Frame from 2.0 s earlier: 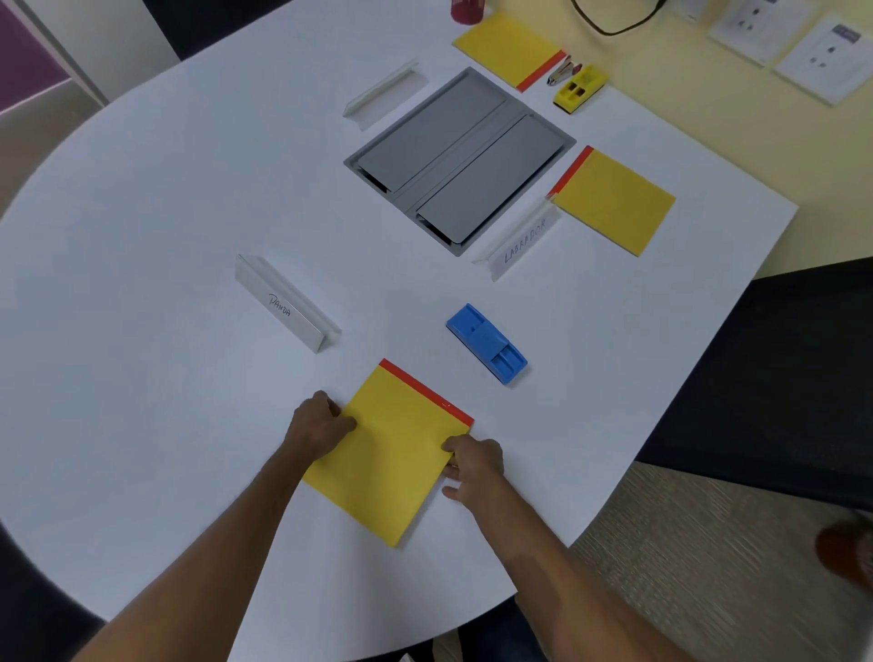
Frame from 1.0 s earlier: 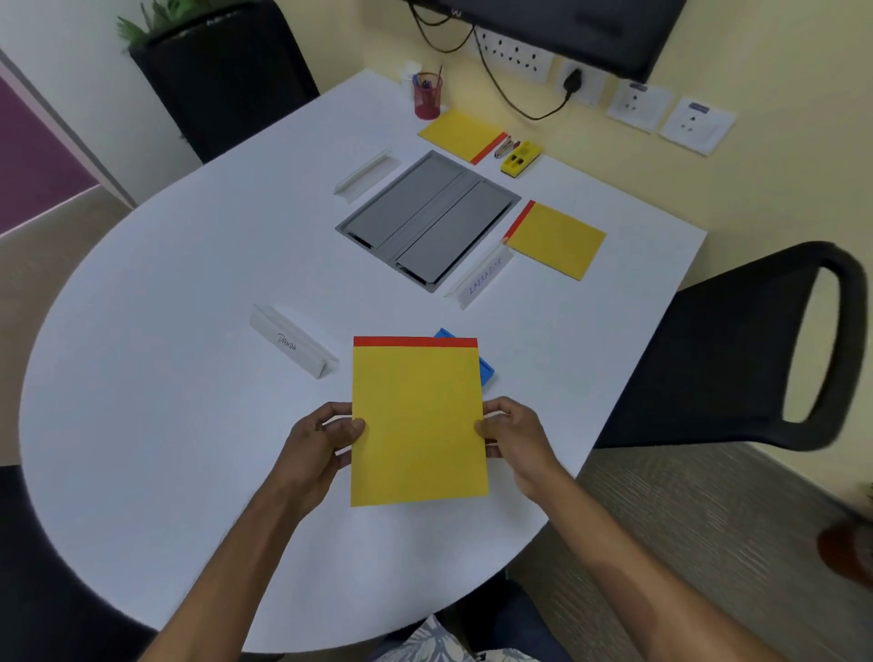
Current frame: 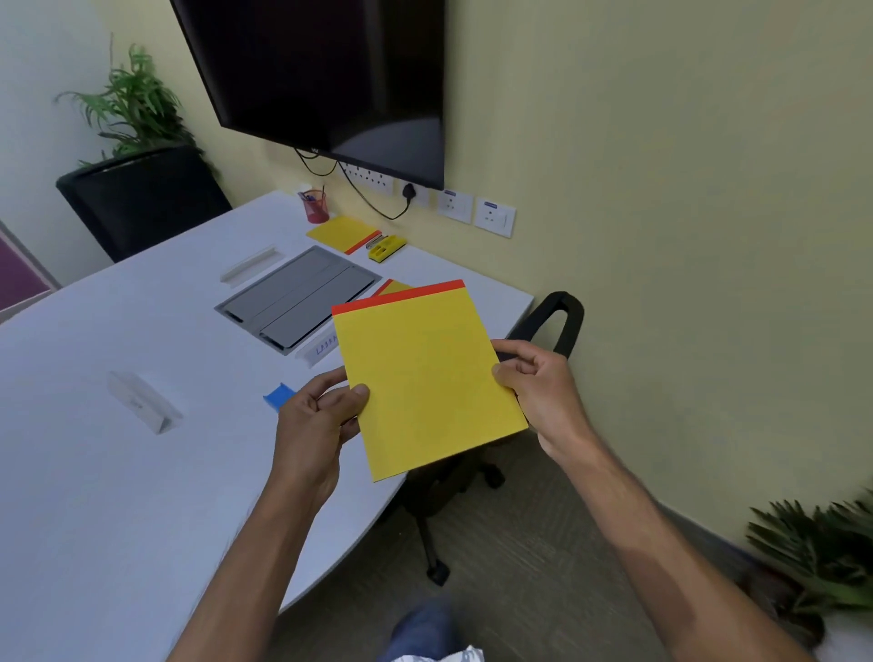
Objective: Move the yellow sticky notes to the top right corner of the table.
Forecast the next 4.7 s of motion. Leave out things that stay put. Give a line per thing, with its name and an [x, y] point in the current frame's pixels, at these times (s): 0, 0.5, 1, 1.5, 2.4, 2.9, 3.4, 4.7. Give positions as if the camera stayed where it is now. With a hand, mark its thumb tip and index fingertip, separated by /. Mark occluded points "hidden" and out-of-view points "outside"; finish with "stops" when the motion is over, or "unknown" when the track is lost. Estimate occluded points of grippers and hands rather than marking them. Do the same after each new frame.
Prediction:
yellow notepad with red strip: [427, 378] [466, 308] [459, 272] [474, 250] [439, 254] [431, 253] stops
yellow notepad with red strip: [391, 287] [391, 287] [391, 287] [391, 287] [391, 287] [391, 287] [391, 287] [407, 298]
left hand: [365, 388]/[359, 368] [414, 325]/[419, 314] [427, 296]/[424, 289] [460, 281]/[442, 272] [429, 279]/[417, 273] [423, 278]/[411, 278] [422, 279]/[412, 280] [404, 324]/[405, 323]
right hand: [497, 367]/[490, 344] [509, 299]/[505, 290] [489, 269]/[484, 258] [494, 257]/[483, 245] [463, 269]/[443, 261] [458, 282]/[438, 275] [453, 284]/[434, 275] [435, 291]/[438, 282]

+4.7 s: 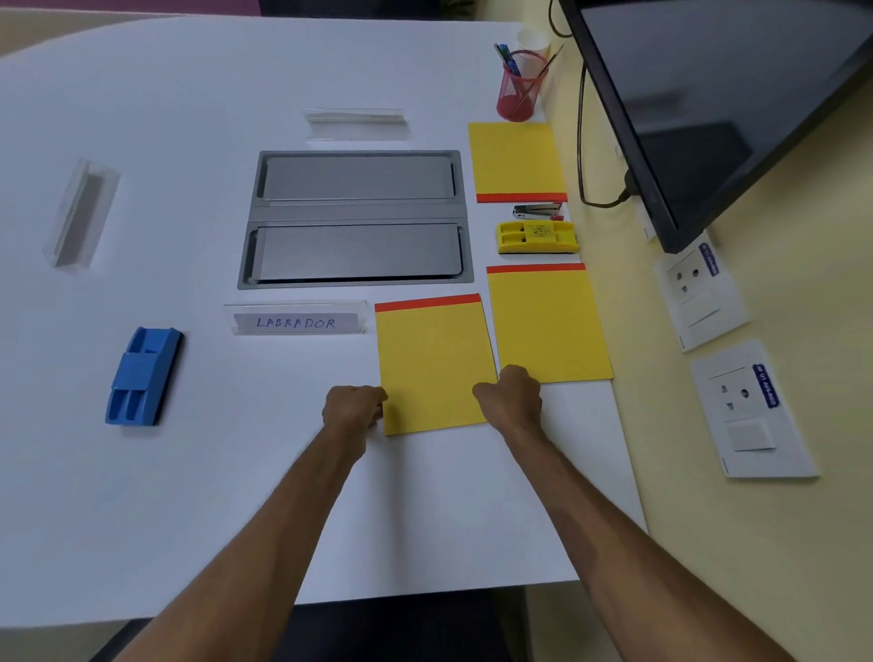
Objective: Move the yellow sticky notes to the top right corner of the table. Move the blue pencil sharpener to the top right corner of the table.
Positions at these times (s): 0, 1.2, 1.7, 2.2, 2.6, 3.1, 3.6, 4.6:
yellow notepad with red strip: [436, 363] [535, 321] [544, 322] stops
blue plastic sharpener block: [145, 375] [145, 375] [145, 375] [145, 375] [145, 375] [145, 375] [152, 370] [304, 398]
left hand: [381, 402]/[380, 404] [500, 351]/[496, 340] [490, 358]/[494, 355] [461, 364]/[449, 339] [251, 440]/[237, 411] [137, 442]/[91, 408] [152, 403]/[114, 394] [268, 444]/[247, 391]
right hand: [487, 394]/[500, 393] [554, 367]/[565, 333] [558, 370]/[568, 340] [532, 379]/[545, 338] [384, 416]/[384, 368] [224, 441]/[233, 381] [225, 430]/[239, 378] [319, 419]/[304, 368]

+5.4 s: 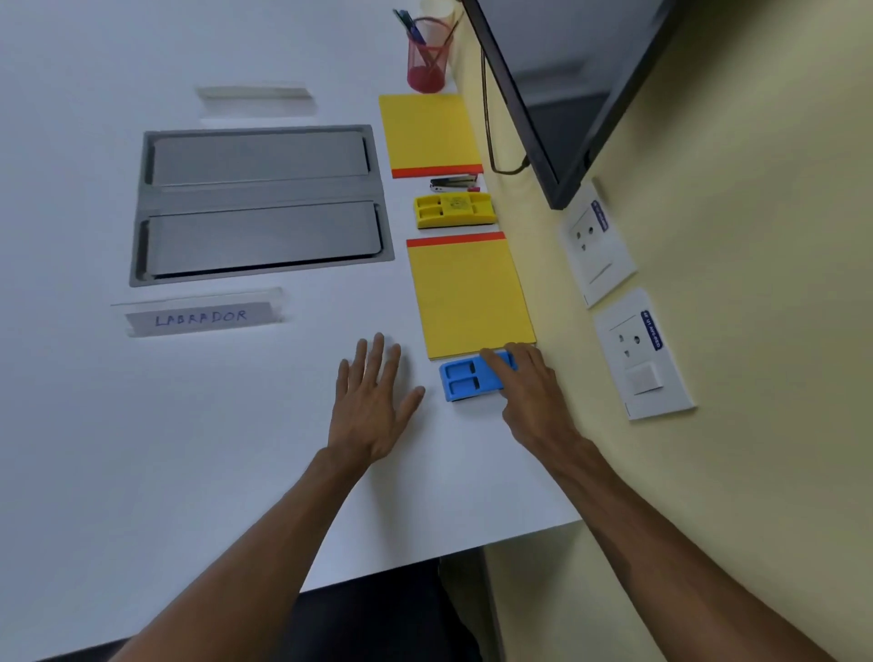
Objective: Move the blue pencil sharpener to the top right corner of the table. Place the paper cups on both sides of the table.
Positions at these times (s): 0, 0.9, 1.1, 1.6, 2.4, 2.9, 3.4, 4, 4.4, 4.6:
blue plastic sharpener block: [480, 374] [488, 376] [505, 375] stops
left hand: [416, 385]/[391, 341] [419, 387]/[396, 344] [389, 380]/[365, 332] outside unknown
right hand: [517, 399]/[490, 346] [504, 403]/[491, 344] [459, 391]/[455, 346] [167, 462]/[159, 404] unknown

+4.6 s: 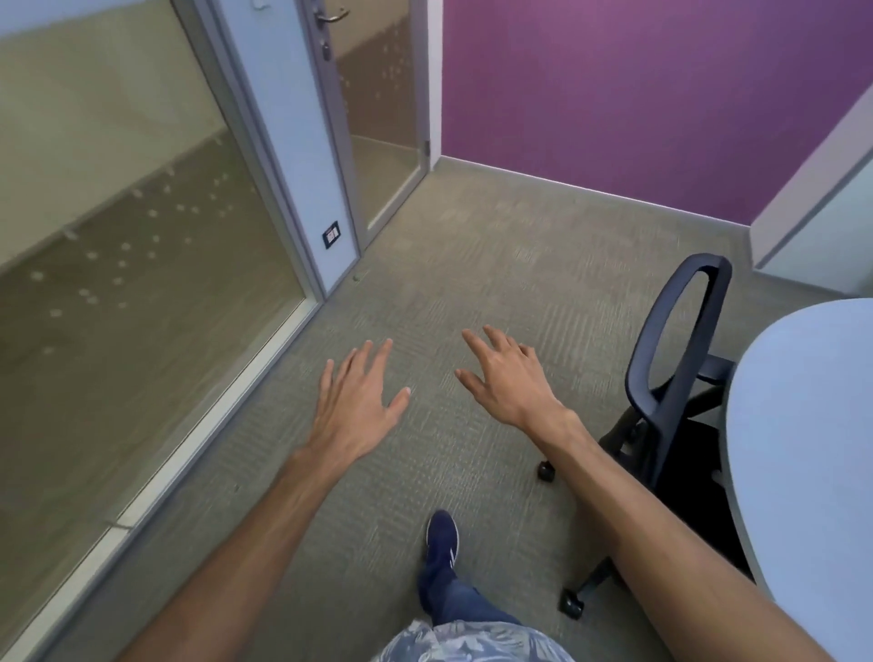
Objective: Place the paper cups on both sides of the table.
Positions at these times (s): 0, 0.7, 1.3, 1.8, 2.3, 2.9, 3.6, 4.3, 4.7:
left hand: [406, 387]/[381, 336] [492, 199]/[488, 169] [596, 144]/[607, 124] [729, 134]/[746, 118] [845, 135]/[868, 127] outside outside outside outside
right hand: [461, 370]/[470, 329] [540, 208]/[556, 190] [630, 153]/[653, 145] [767, 146]/[793, 146] outside outside outside outside outside

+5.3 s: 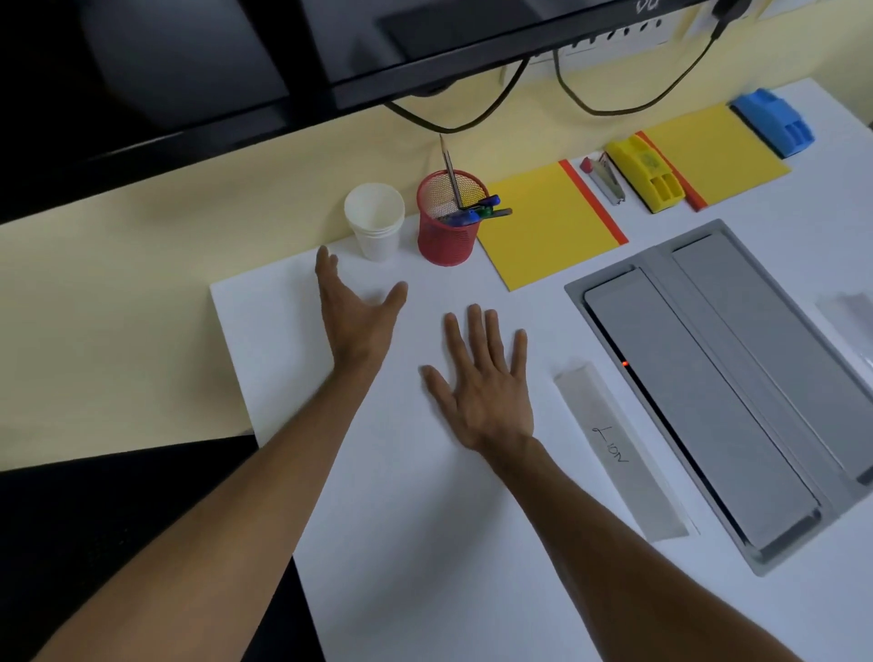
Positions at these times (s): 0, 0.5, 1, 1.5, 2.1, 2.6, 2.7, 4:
white paper cup: [375, 220] [373, 217] [412, 292] [618, 555] outside outside outside outside
white paper cup: hidden hidden hidden hidden outside outside outside [729, 585]
left hand: [404, 280]/[329, 247] [405, 238]/[350, 218] [449, 330]/[402, 294] [676, 653]/[588, 518] outside outside outside outside
right hand: [431, 368]/[458, 317] [433, 367]/[458, 316] [454, 377]/[475, 319] [610, 648]/[631, 525] outside outside outside outside

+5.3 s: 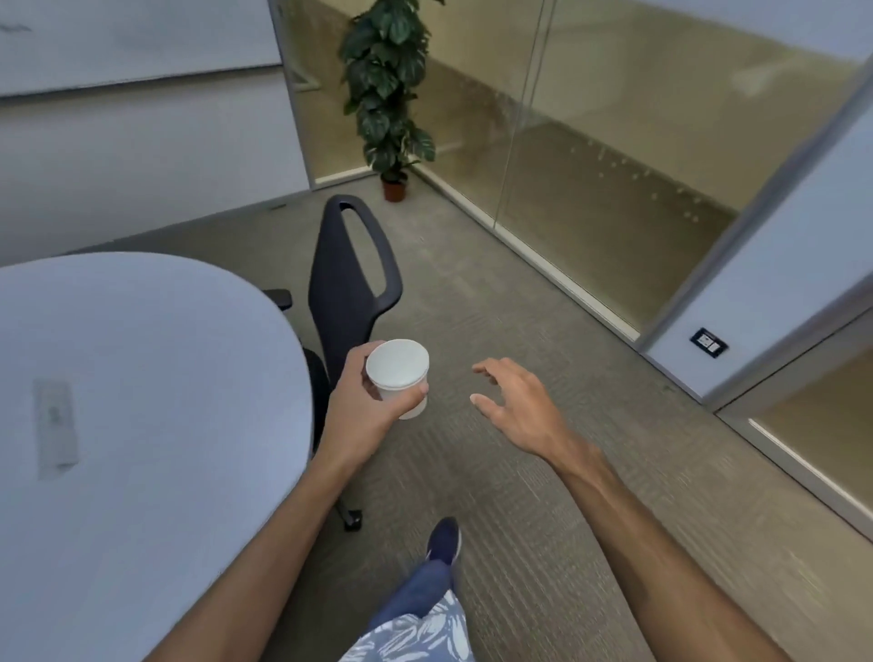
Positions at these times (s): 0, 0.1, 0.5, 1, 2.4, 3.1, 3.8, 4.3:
white paper cup: [398, 374] [423, 344] [468, 231] [432, 160] [248, 102] [164, 93] [90, 126] [62, 158]
white paper cup: hidden hidden hidden hidden hidden hidden [98, 139] [78, 186]
left hand: [427, 389]/[392, 346] [452, 353]/[420, 313] [489, 232]/[460, 214] [451, 162]/[423, 151] [260, 98]/[234, 101] [169, 84]/[151, 94] [85, 114]/[82, 135] [52, 143]/[56, 172]
right hand: [474, 396]/[476, 371] [488, 365]/[490, 343] [517, 262]/[515, 240] [477, 185]/[470, 167] [266, 114]/[236, 103] [182, 96]/[150, 91] [115, 139]/[81, 144] [92, 181]/[57, 192]

